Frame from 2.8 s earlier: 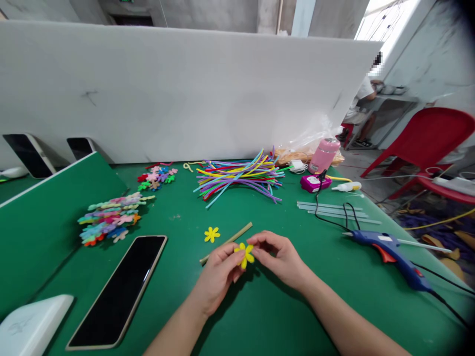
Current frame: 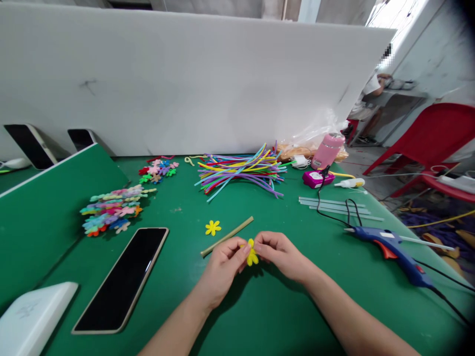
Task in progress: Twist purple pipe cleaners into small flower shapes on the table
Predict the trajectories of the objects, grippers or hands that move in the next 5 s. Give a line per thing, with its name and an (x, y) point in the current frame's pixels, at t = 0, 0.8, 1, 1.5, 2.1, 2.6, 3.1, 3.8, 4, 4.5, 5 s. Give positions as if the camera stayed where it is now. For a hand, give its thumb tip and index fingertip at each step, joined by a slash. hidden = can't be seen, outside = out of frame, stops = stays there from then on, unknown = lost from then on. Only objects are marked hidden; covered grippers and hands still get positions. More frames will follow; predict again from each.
yellow pipe cleaner flower: (251, 253) (247, 245) (245, 243) (252, 250) (247, 247) (243, 242) (244, 241) (249, 239) (250, 241) (251, 243) (248, 239)
left hand: (252, 246)/(250, 258) (248, 244)/(247, 254) (248, 242)/(246, 254) (255, 248)/(252, 260) (251, 243)/(246, 255) (247, 242)/(248, 247) (248, 241)/(249, 245) (244, 239)/(247, 249) (245, 240)/(246, 252) stops
right hand: (252, 245)/(259, 257) (250, 243)/(259, 256) (251, 243)/(257, 253) (254, 240)/(258, 249) (252, 241)/(256, 251) (247, 243)/(254, 249) (249, 241)/(256, 251) (251, 242)/(255, 242) (252, 242)/(254, 241) (250, 243)/(254, 246) (260, 240)/(252, 231)

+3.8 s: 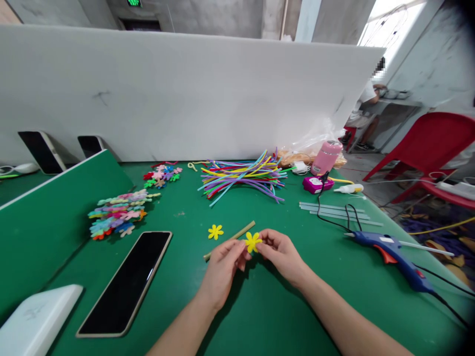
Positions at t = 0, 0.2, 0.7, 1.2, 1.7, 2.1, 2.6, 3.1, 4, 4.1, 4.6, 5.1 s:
yellow pipe cleaner flower: (252, 242) (253, 244) (254, 246) (251, 242) (254, 243) (250, 245) (252, 243) (257, 246) (256, 251) (255, 251) (252, 245) (248, 245)
left hand: (247, 242)/(250, 252) (248, 243)/(249, 255) (252, 245)/(250, 256) (250, 245)/(250, 254) (254, 249)/(255, 254) (254, 248)/(252, 256) (254, 250)/(254, 255) (253, 247)/(253, 256) (253, 249)/(253, 263) (252, 248)/(252, 261) (240, 238)/(244, 252) (250, 245)/(247, 255)
right hand: (254, 245)/(258, 246) (255, 245)/(257, 245) (253, 246)/(257, 249) (263, 243)/(255, 234) (256, 242)/(257, 247) (255, 243)/(253, 253) (256, 242)/(255, 250) (256, 242)/(260, 251) (254, 247)/(260, 256) (254, 247)/(258, 255) (257, 239)/(261, 250) (257, 240)/(258, 252)

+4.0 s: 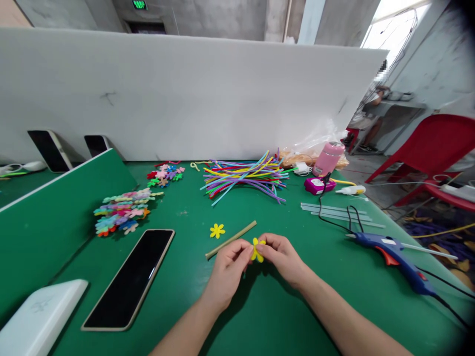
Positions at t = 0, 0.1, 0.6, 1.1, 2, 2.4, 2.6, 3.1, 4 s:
yellow pipe cleaner flower: (258, 250) (256, 250) (253, 244) (249, 244) (251, 244) (248, 249) (246, 250) (251, 244) (217, 229)
left hand: (254, 247)/(254, 262) (253, 247)/(253, 260) (242, 237)/(246, 250) (251, 244)/(248, 254) (250, 242)/(252, 250) (253, 247)/(249, 255) (253, 245)/(247, 254) (247, 241)/(245, 250) (209, 228)/(211, 233)
right hand: (255, 246)/(261, 255) (255, 246)/(259, 254) (258, 238)/(262, 249) (258, 239)/(259, 252) (257, 244)/(261, 255) (255, 252)/(259, 261) (254, 252)/(258, 261) (257, 244)/(263, 253) (263, 234)/(261, 243)

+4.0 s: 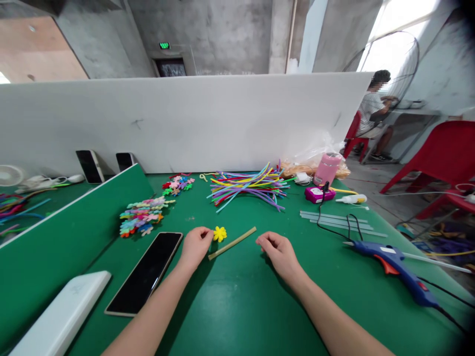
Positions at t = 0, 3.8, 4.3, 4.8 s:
left hand: (213, 231)/(214, 236) (254, 259)/(258, 265) stops
right hand: (259, 236)/(258, 246) (258, 180)/(258, 177) (249, 190)/(248, 190) (249, 190)/(249, 191)

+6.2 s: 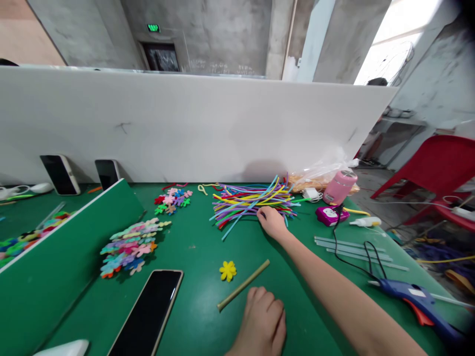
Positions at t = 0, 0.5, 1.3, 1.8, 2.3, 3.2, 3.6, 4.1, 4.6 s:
purple pipe cleaner: hidden (270, 206) (311, 282) (318, 317) (319, 315) (321, 311) (302, 304) (287, 283) (297, 285)
purple pipe cleaner: hidden (267, 203) (295, 268) (302, 285) (302, 285) (312, 283) (300, 298) (298, 287) (316, 278)
left hand: (278, 312)/(284, 319) (278, 313)/(284, 319) (279, 320)/(288, 298) (283, 317)/(280, 292) unknown
right hand: (260, 214)/(258, 217) (264, 209)/(260, 210) (298, 276)/(293, 279) (269, 223)/(262, 208) (257, 199)/(256, 191) (308, 289)/(300, 269) (314, 307)/(303, 290) (309, 290)/(296, 275) (312, 272)/(303, 261)

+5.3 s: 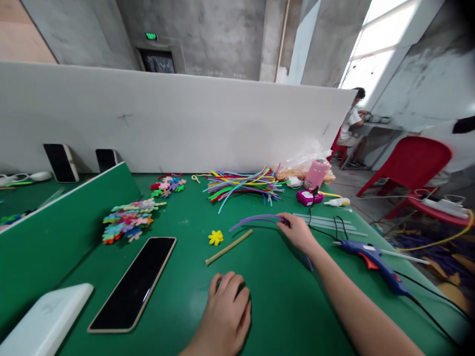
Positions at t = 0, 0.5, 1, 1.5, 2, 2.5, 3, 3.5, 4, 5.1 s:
purple pipe cleaner: (278, 218) (268, 217) (275, 213) (272, 207) (262, 203) (275, 206) (280, 203) (281, 204) (274, 202) (284, 214)
left hand: (247, 300)/(254, 299) (239, 233)/(242, 228) (237, 229)/(241, 236) (268, 245)/(268, 255) (262, 244)/(262, 256) (261, 242)/(261, 255) (259, 245)/(261, 253) (260, 245)/(256, 254) (264, 246)/(258, 258) (274, 277)/(266, 282)
right hand: (280, 223)/(276, 218) (267, 218)/(261, 219) (278, 210)/(272, 206) (282, 207)/(279, 202) (270, 206)/(267, 198) (254, 239)/(253, 245) (260, 234)/(258, 237) (259, 237)/(256, 238) (264, 227)/(261, 221) (283, 211)/(288, 204)

